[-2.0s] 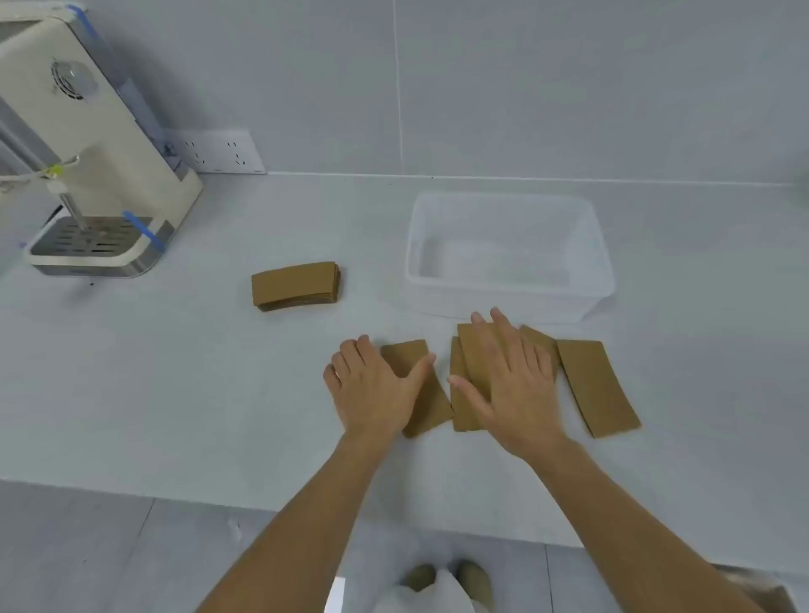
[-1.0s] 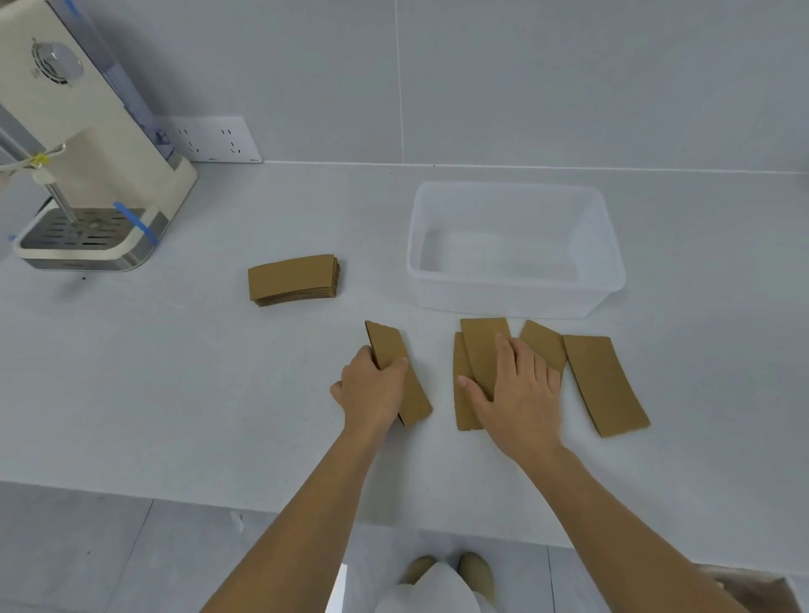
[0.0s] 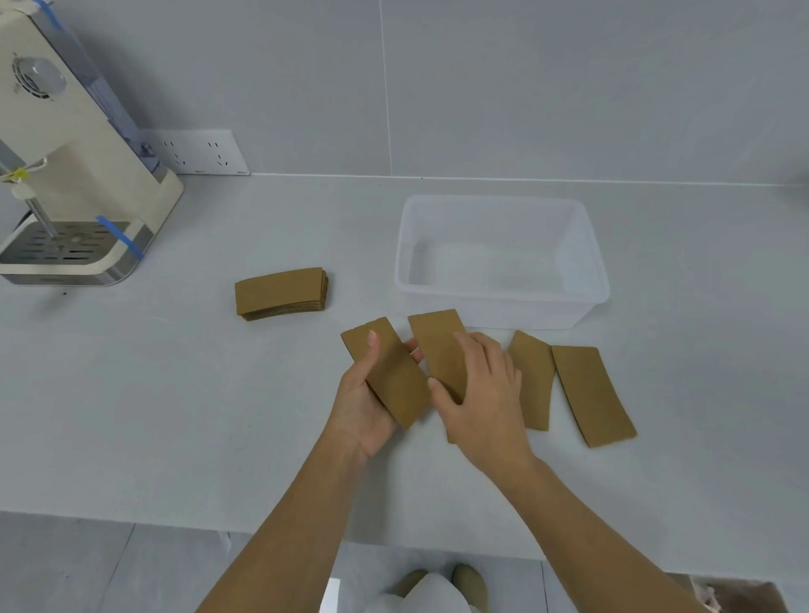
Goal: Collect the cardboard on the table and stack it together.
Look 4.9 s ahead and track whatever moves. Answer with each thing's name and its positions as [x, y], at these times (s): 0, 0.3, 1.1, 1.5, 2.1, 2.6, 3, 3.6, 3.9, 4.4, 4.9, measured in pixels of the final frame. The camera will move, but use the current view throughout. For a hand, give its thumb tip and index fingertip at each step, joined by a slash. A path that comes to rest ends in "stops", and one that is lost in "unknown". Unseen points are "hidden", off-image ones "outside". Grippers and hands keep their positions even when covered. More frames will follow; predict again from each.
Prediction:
brown cardboard sleeve bundle: [388, 372] [398, 370] [370, 382] [372, 384] [385, 382] [397, 371] [416, 380] [437, 400] [437, 403] [439, 398] [424, 392]
brown cardboard sleeve: [442, 354] [407, 361] hidden hidden hidden hidden hidden hidden hidden hidden hidden
brown cardboard sleeve: [462, 403] [462, 403] [462, 403] [464, 388] [427, 357] [398, 376] hidden hidden hidden hidden hidden
brown cardboard sleeve: [532, 379] [532, 379] [532, 379] [532, 379] [532, 379] [532, 379] [532, 379] [532, 379] [543, 379] [523, 363] [452, 383]
left hand: [378, 330]/[417, 333] [393, 335]/[434, 343] [350, 331]/[385, 339] [347, 333]/[382, 336] [348, 329]/[413, 337] [386, 333]/[430, 341] [428, 351]/[452, 352] [436, 353]/[455, 356] [431, 355]/[453, 357] [425, 344]/[455, 352] [422, 345]/[457, 356]
right hand: [431, 376]/[454, 337] [397, 393]/[409, 353] [439, 388]/[467, 379] [447, 413]/[469, 385] [409, 377]/[424, 347] [390, 396]/[408, 373] [424, 384]/[435, 365] [494, 414]/[536, 402] [496, 418]/[529, 396] [485, 390]/[499, 351] [430, 417]/[434, 377]

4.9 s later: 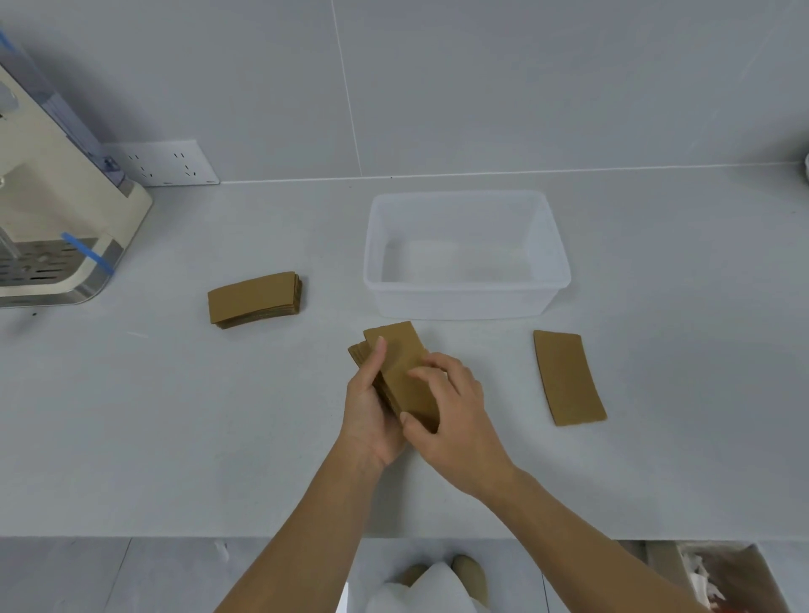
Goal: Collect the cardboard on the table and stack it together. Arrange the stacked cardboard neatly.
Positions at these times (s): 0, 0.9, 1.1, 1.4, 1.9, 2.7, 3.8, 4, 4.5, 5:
brown cardboard sleeve bundle: [394, 386] [434, 377] [447, 375] [456, 375] [444, 372] [412, 376] [437, 413] [435, 415] [433, 358] [408, 344]
brown cardboard sleeve: [569, 378] [569, 378] [560, 371] [559, 373] [522, 364] [416, 369] hidden hidden hidden hidden
left hand: [390, 339]/[426, 348] [452, 353]/[459, 345] [466, 352]/[472, 343] [473, 344]/[479, 340] [438, 321]/[459, 332] [426, 352]/[445, 354] [462, 421]/[478, 388] [463, 424]/[474, 391] [416, 407]/[414, 384] [377, 367]/[379, 340]
right hand: [402, 409]/[405, 370] [502, 372]/[525, 358] [529, 385]/[582, 355] [540, 392]/[591, 368] [515, 381]/[549, 351] [414, 400]/[424, 367] [440, 377]/[430, 346] [441, 380]/[432, 360] [445, 331]/[447, 314] [432, 324]/[439, 307]

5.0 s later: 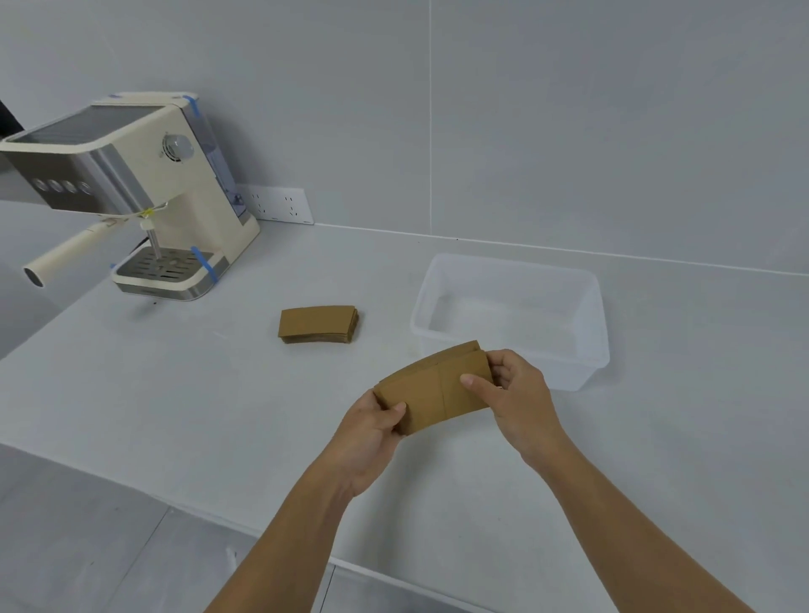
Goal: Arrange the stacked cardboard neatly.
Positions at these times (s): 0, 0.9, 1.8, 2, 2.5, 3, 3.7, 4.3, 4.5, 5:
brown cardboard sleeve bundle: [435, 388] [329, 347] [314, 314] [317, 316] [314, 317] [313, 326] [312, 332] stops
left hand: [404, 403]/[412, 380] [295, 357]/[293, 350] [288, 310]/[285, 308] [291, 310]/[287, 310] [305, 313]/[289, 311] [304, 333]/[297, 318] [286, 309]/[291, 308] [280, 308]/[296, 306] [285, 309]/[296, 312] [285, 309]/[291, 314]
right hand: [460, 374]/[468, 360] [353, 332]/[358, 331] [334, 305]/[343, 316] [335, 305]/[349, 315] [317, 312]/[341, 313] [314, 332]/[335, 317] [338, 315]/[333, 316] [338, 310]/[338, 302] [339, 316]/[333, 309] [340, 311]/[327, 312]

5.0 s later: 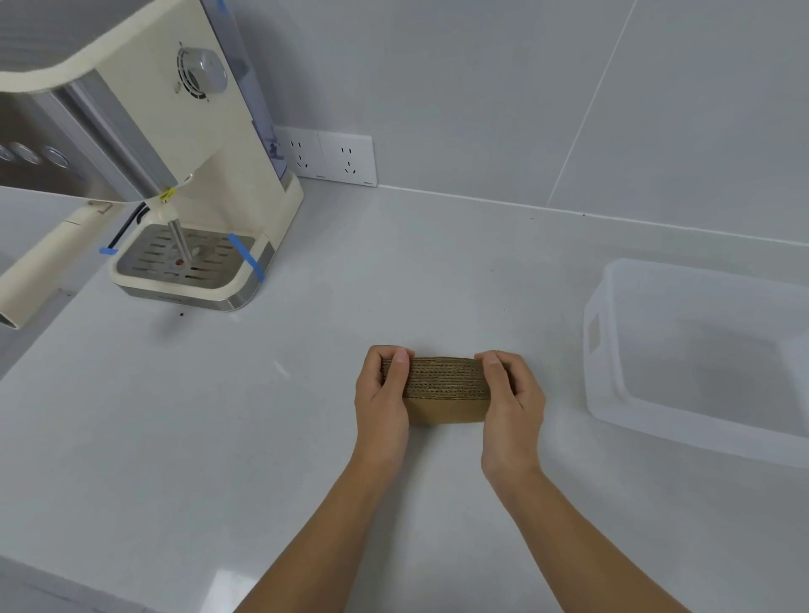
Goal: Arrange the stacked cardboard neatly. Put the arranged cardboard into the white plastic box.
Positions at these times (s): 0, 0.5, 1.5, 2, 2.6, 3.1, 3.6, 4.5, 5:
brown cardboard sleeve bundle: [445, 388] [445, 401] [450, 405] [454, 383] [580, 308] [750, 293] [740, 330] [701, 337] [705, 333]
left hand: [403, 351]/[417, 362] [448, 410]/[422, 373] [417, 426]/[409, 387] [423, 400]/[416, 356] [534, 316]/[517, 261] [688, 289]/[669, 248] [700, 322]/[709, 319] [656, 327]/[650, 326] [664, 325]/[654, 321]
right hand: [488, 355]/[475, 361] [492, 361]/[478, 382] [475, 433]/[478, 372] [493, 400]/[505, 358] [631, 323]/[660, 276] outside [789, 339]/[776, 320] [741, 341]/[744, 349] [754, 329]/[776, 349]

